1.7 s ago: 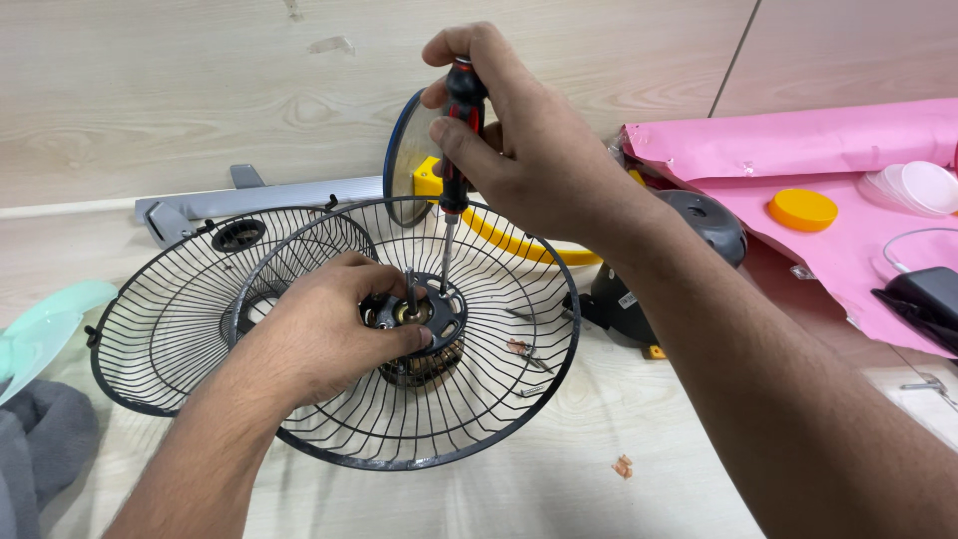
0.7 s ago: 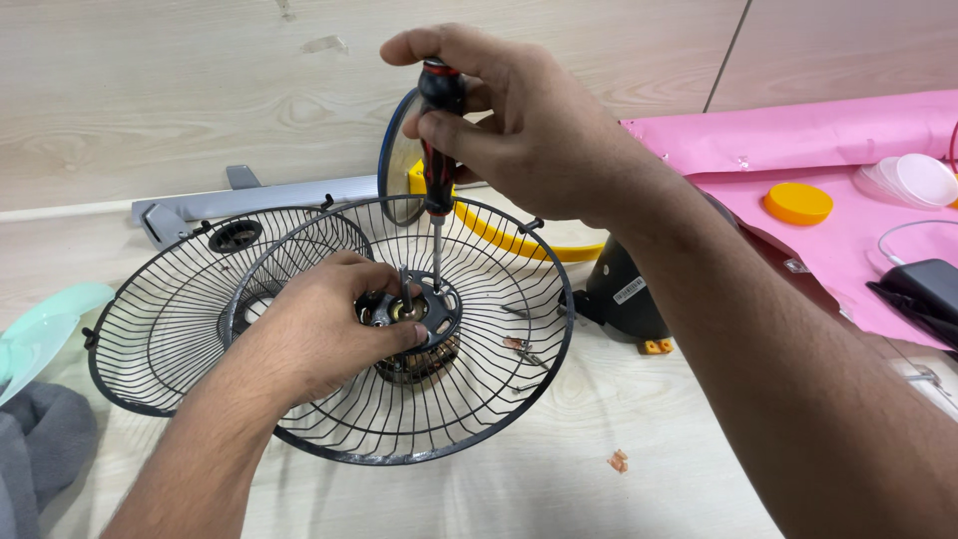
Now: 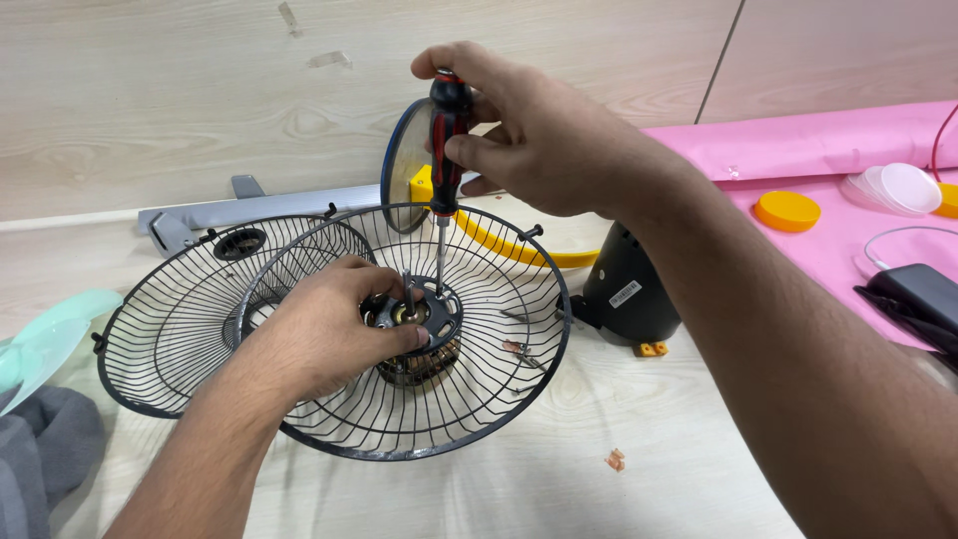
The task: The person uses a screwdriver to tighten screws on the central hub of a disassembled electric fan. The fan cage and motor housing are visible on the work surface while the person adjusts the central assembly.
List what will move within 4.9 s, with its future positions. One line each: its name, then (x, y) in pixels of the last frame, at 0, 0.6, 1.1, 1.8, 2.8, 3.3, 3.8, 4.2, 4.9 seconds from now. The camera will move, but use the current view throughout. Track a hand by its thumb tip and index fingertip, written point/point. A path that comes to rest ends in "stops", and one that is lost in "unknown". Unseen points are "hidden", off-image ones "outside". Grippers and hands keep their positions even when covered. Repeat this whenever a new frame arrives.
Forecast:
red and black screwdriver: (446, 177) (436, 178) (441, 187) (447, 184) (452, 177) (437, 174) (435, 179) (428, 182) (446, 184)
right hand: (452, 145)/(422, 72) (427, 159)/(416, 50) (428, 155)/(408, 77) (441, 141)/(425, 75) (433, 152)/(453, 94) (440, 145)/(424, 27) (412, 157)/(415, 84) (422, 158)/(382, 74) (408, 160)/(450, 97)

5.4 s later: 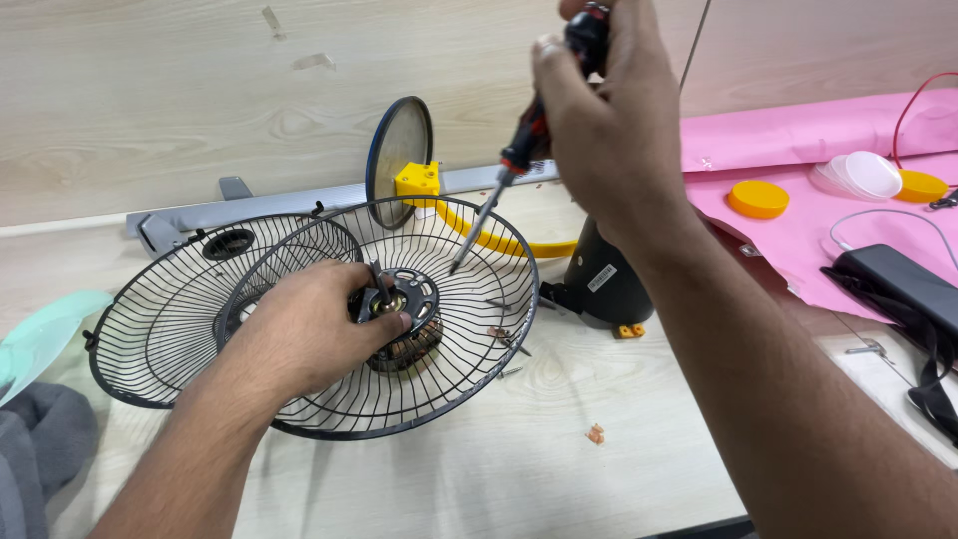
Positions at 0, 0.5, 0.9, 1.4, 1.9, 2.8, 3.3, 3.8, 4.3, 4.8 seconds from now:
red and black screwdriver: (527, 138) (617, 311) (601, 316) (583, 322) (590, 301) (605, 338) (601, 359) (604, 370) (597, 351) (594, 315)
small metal screw: hidden hidden hidden hidden (494, 206) hidden hidden hidden hidden (516, 231)
left hand: (399, 329)/(362, 320) (399, 324)/(355, 292) (395, 331)/(361, 303) (353, 333)/(348, 305) (339, 321)/(321, 292) (345, 380)/(291, 327) (425, 367)/(387, 332) (432, 371)/(385, 332) (428, 366)/(379, 332) (368, 376)/(302, 318)
right hand: (546, 50)/(563, 30) (543, 241)/(546, 226) (524, 298)/(515, 273) (533, 257)/(537, 239) (506, 219)/(516, 193) (551, 268)/(544, 239) (531, 294)/(517, 279) (521, 300)/(518, 281) (518, 288)/(512, 276) (516, 236)/(515, 209)

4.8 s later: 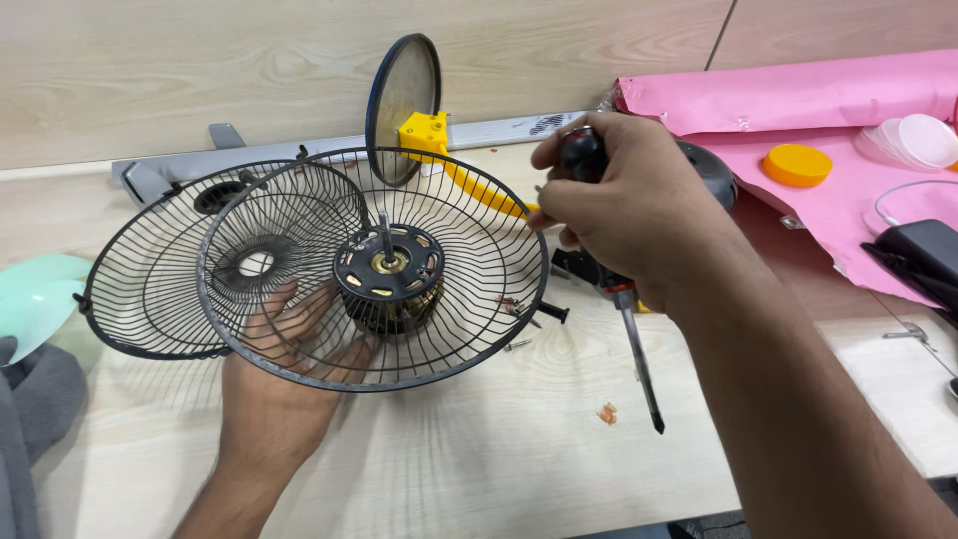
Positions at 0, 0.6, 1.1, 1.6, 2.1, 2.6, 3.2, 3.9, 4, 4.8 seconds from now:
red and black screwdriver: (618, 284) (528, 285) (533, 289) (535, 287) (439, 221) (426, 231) (540, 263) (458, 201) (455, 203) (432, 221)
black wire fan cage with motor: (386, 274) (395, 283) (400, 283) (397, 288) stops
small metal screw: (537, 190) hidden hidden hidden hidden hidden (440, 243) (438, 239) (435, 239) (430, 246)
left hand: (374, 342)/(306, 280) (196, 300)/(209, 291) (336, 241)/(306, 192) (427, 293)/(426, 251) (413, 282)/(407, 254) (414, 295)/(396, 275) (425, 290)/(421, 253) (419, 284)/(416, 250) (419, 284)/(415, 252) (435, 282)/(417, 258)
right hand: (538, 196)/(537, 167) (443, 245)/(442, 225) (441, 259)/(440, 230) (437, 255)/(439, 233) (419, 248)/(423, 230) (415, 262)/(428, 238) (422, 167)/(441, 182) (457, 242)/(454, 234) (451, 243)/(449, 239) (422, 258)/(441, 251)

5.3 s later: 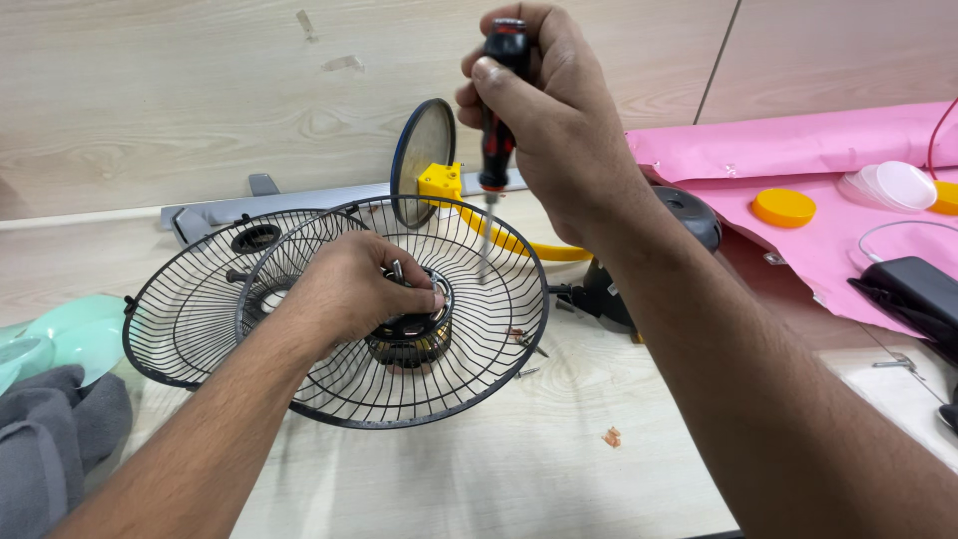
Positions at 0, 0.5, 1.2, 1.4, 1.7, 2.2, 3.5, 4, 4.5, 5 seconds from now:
red and black screwdriver: (498, 144) (462, 155) (437, 170) (424, 167) (419, 176) (430, 171) (444, 258) (455, 255) (528, 264) (473, 138)
small metal screw: (436, 284) (440, 292) (442, 296) (439, 294) (442, 295) (435, 306) hidden hidden hidden (443, 293)
left hand: (439, 309)/(420, 299) (446, 314)/(425, 302) (444, 316)/(430, 309) (443, 315)/(430, 305) (444, 318)/(431, 300) (442, 329)/(421, 317) (436, 317)/(415, 305) (429, 318)/(425, 300) (446, 313)/(424, 299) (446, 318)/(432, 301)
right hand: (487, 70)/(486, 39) (462, 82)/(466, 38) (418, 115)/(405, 35) (444, 141)/(378, 42) (409, 147)/(364, 65) (418, 129)/(397, 52) (414, 289)/(442, 280) (432, 292)/(445, 283) (453, 200)/(468, 192) (477, 83)/(492, 12)

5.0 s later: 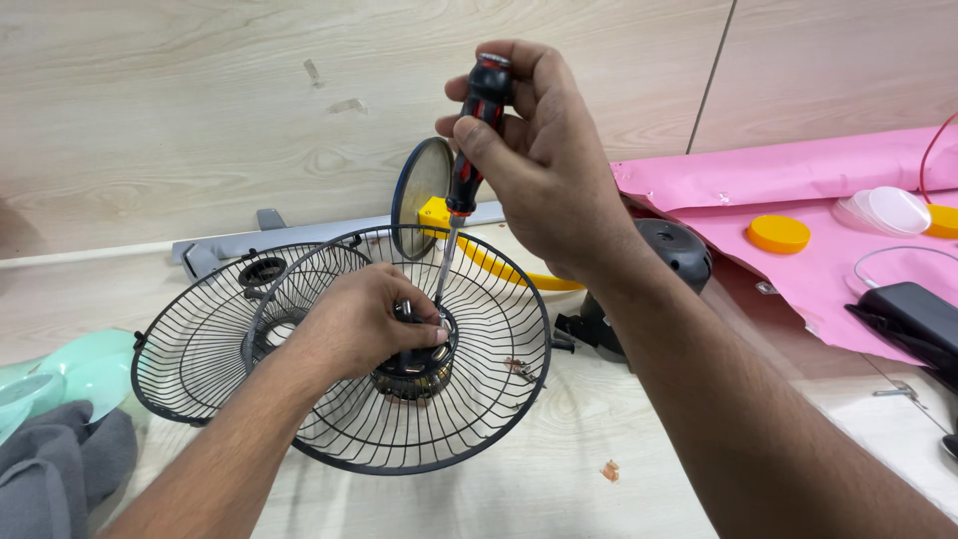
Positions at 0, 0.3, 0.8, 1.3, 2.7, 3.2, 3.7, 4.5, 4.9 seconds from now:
red and black screwdriver: (467, 174) (461, 189) (448, 199) (447, 198) (616, 322) (461, 271) (532, 320) (531, 318) (534, 324)
right hand: (469, 123)/(483, 57) (459, 146)/(469, 82) (445, 156)/(452, 92) (435, 151)/(445, 86) (450, 319)/(460, 305) (433, 313)/(452, 297) (440, 307)/(436, 305) (440, 314)/(441, 306) (443, 314)/(448, 304)

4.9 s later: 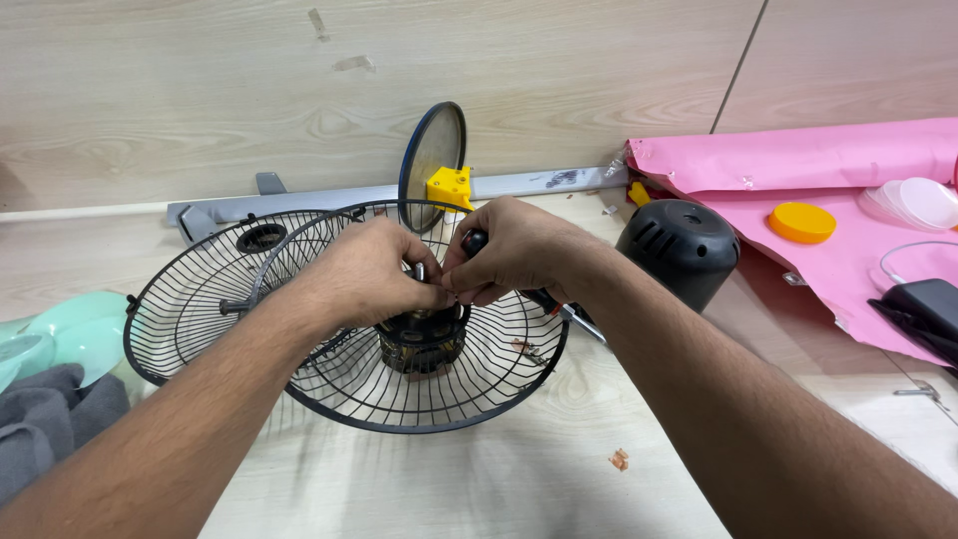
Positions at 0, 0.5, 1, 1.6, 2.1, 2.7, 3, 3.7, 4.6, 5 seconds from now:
red and black screwdriver: (545, 299) (552, 297) (492, 136) (463, 154) (439, 158) (553, 227) (531, 311) (526, 299) (530, 312) (529, 313)
right hand: (450, 285)/(456, 276) (447, 255)/(462, 261) (494, 64)/(502, 6) (452, 97)/(465, 28) (437, 117)/(391, 12) (486, 118)/(482, 110) (447, 271)/(456, 258) (445, 265)/(447, 246) (447, 278)/(456, 254) (446, 279)/(457, 260)

